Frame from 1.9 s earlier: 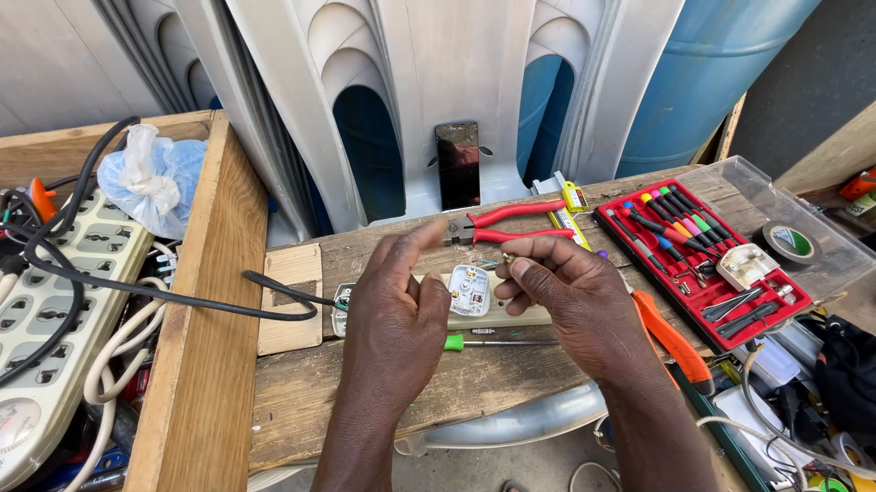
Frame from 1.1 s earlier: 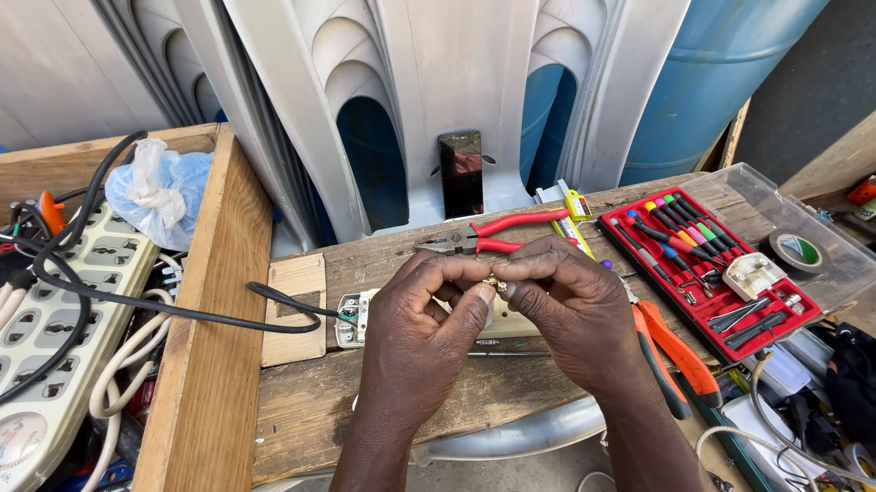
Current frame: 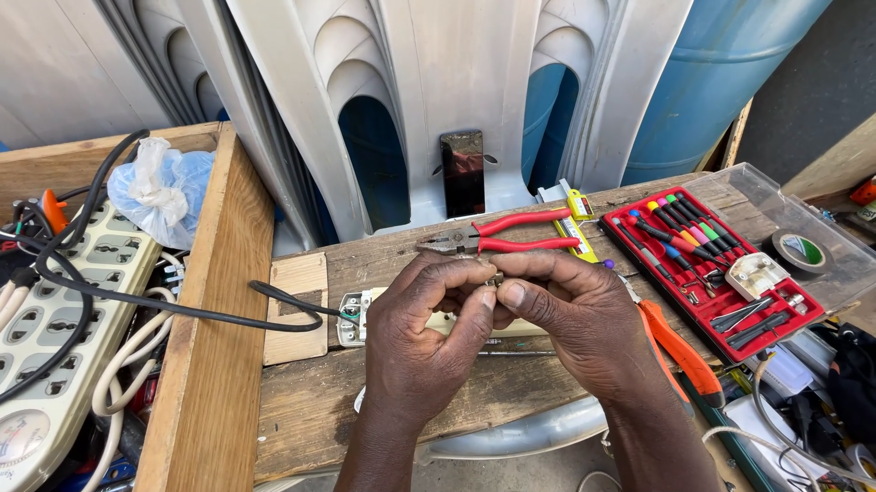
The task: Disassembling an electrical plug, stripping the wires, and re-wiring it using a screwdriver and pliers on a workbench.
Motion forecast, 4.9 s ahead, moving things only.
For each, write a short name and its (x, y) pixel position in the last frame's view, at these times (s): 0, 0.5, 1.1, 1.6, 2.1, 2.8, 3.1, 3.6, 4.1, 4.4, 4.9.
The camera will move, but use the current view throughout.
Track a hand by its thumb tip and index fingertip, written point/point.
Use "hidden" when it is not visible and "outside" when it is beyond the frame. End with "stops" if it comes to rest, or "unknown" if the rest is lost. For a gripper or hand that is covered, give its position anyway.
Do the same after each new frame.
small brass plug terminal: (494, 280) (491, 278) (490, 274) (483, 268) (475, 264) (483, 265) (484, 266) (479, 269) (482, 268) (486, 275) (483, 292)
white plug base with pins: (476, 311) (476, 311) (476, 311) (476, 311) (476, 311) (476, 311) (476, 311) (476, 311) (476, 311) (476, 311) (459, 303)
left hand: (483, 293)/(492, 273) (477, 290)/(486, 277) (478, 284)/(485, 272) (475, 276)/(481, 258) (465, 270)/(472, 254) (476, 275)/(476, 257) (476, 276)/(479, 260) (468, 273)/(470, 258) (471, 277)/(477, 267) (455, 282)/(469, 255) (461, 336)/(472, 239)
right hand: (507, 293)/(498, 264) (502, 291)/(492, 261) (501, 292)/(490, 255) (493, 288)/(489, 260) (479, 283)/(481, 253) (491, 282)/(495, 255) (491, 284)/(495, 261) (489, 284)/(491, 237) (491, 281)/(487, 269) (504, 279)/(499, 277) (490, 288)/(484, 281)

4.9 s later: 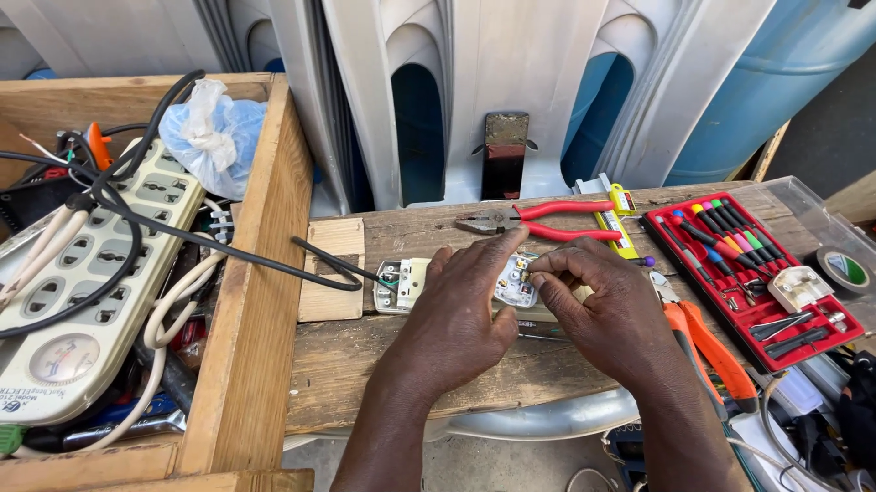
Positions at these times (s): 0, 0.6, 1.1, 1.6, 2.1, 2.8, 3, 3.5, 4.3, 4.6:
small brass plug terminal: (527, 275) (532, 278) (544, 265) (539, 266) (534, 268) (537, 275) (534, 274) (536, 271) (540, 266) hidden
left hand: (503, 316)/(524, 219) (517, 306)/(529, 230) (523, 311)/(530, 244) (524, 311)/(531, 242) (526, 308)/(533, 252) (525, 310)/(521, 213) (524, 310)/(522, 214) (526, 309)/(528, 221) (527, 310)/(531, 285) (527, 308)/(532, 277)
right hand: (536, 272)/(528, 264) (542, 270)/(535, 267) (555, 262)/(555, 272) (542, 268)/(545, 275) (552, 262)/(540, 262) (545, 272)/(538, 264) (542, 270)/(538, 266) (540, 267)/(540, 264) (558, 260)/(542, 251) (548, 265)/(536, 253)

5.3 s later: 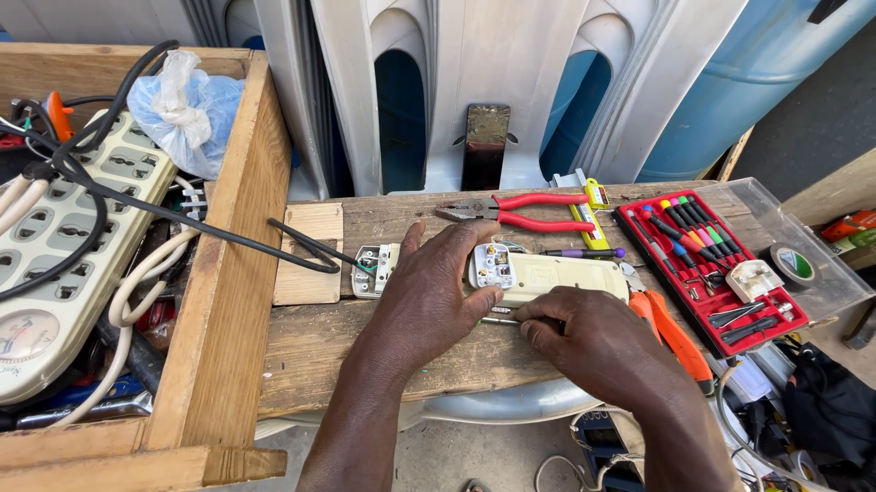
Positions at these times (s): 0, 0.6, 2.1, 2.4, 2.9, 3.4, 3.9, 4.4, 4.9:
left hand: (495, 298)/(498, 230) (497, 291)/(492, 213) (500, 290)/(497, 209) (502, 292)/(506, 230) (501, 289)/(509, 242) stops
right hand: (532, 326)/(517, 325) (510, 328)/(490, 327) (540, 280)/(533, 285) (523, 267)/(520, 275) (524, 262)/(519, 273) (521, 258)/(516, 273) (519, 261)/(514, 264) (516, 263)/(516, 259) (511, 262)/(511, 259)

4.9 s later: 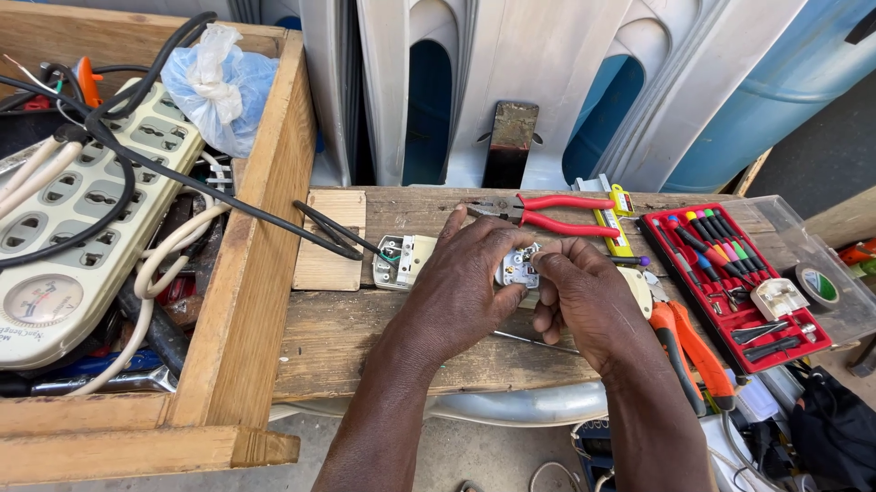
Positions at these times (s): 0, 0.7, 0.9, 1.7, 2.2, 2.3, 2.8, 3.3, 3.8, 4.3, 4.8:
left hand: (524, 289)/(534, 240) (523, 288)/(524, 232) (521, 290)/(526, 234) (521, 289)/(528, 250) (528, 284)/(525, 251) (531, 272)/(526, 250) (515, 252)/(529, 243) (513, 249)/(522, 243) (516, 250)/(524, 241) (516, 244)/(522, 235) (522, 249)/(529, 231)
right hand: (536, 262)/(535, 259) (542, 266)/(536, 233) (541, 265)/(536, 236) (534, 267)/(541, 247) (530, 263)/(533, 247) (530, 263)/(532, 246) (524, 261)/(534, 221) (528, 255)/(528, 233) (529, 257)/(535, 217) (523, 257)/(528, 248) (534, 254)/(531, 249)

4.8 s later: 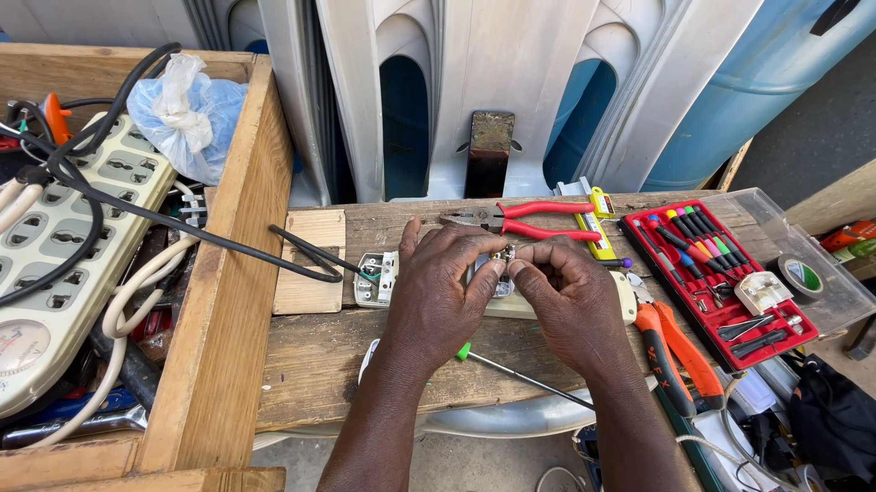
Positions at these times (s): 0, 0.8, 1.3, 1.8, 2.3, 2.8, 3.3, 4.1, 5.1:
small brass plug terminal: (504, 254) (508, 251) (525, 247) (496, 334) (460, 322) (476, 323) (523, 285) (511, 328) (498, 317)
white plug base with pins: (501, 283) (501, 283) (499, 272) (500, 266) (493, 264) stops
green-handled screwdriver: (476, 357) (476, 357) (476, 357) (476, 363) (455, 338) (484, 335) stops
left hand: (500, 260)/(506, 241) (501, 255)/(509, 238) (501, 250)/(503, 229) (496, 252)/(499, 227) (461, 227)/(468, 200) (445, 216)/(457, 194) (498, 283)/(516, 261) (506, 333)/(514, 310) (498, 326)/(506, 309)
right hand: (515, 263)/(511, 258) (510, 257)/(502, 252) (526, 254)/(523, 259) (503, 349)/(503, 357) (462, 333)/(464, 338) (481, 333)/(485, 337) (526, 294)/(517, 304) (512, 342)/(505, 341) (525, 343)/(518, 334)

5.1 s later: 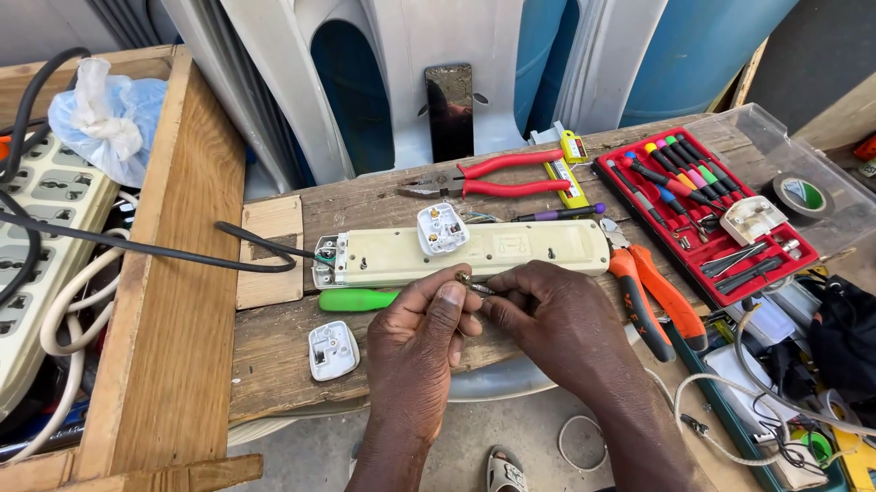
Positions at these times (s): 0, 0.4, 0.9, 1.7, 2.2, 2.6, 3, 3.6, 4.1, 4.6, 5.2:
small brass plug terminal: (464, 279) (467, 280) (463, 278) (462, 275) (462, 274) (462, 274) (470, 288) (460, 309) stops
white plug base with pins: (441, 230) (441, 230) (441, 230) (441, 230) (441, 230) (441, 230) (441, 230) (441, 230) (441, 230) (450, 234) (392, 227)
left hand: (457, 288)/(467, 270) (456, 289)/(470, 280) (456, 289)/(467, 279) (454, 286)/(463, 278) (454, 286)/(461, 273) (458, 286)/(464, 273) (453, 287)/(465, 263) (415, 279)/(413, 241) (469, 271)/(407, 176) (468, 263)/(453, 197) (427, 245)/(398, 183)
right hand: (491, 301)/(486, 293) (482, 290)/(476, 277) (477, 285)/(475, 278) (476, 282)/(471, 274) (478, 282)/(473, 274) (477, 281)/(472, 276) (490, 283)/(489, 279) (490, 294)/(482, 283) (497, 261)/(492, 251) (504, 241)/(497, 232) (491, 277)/(486, 269)

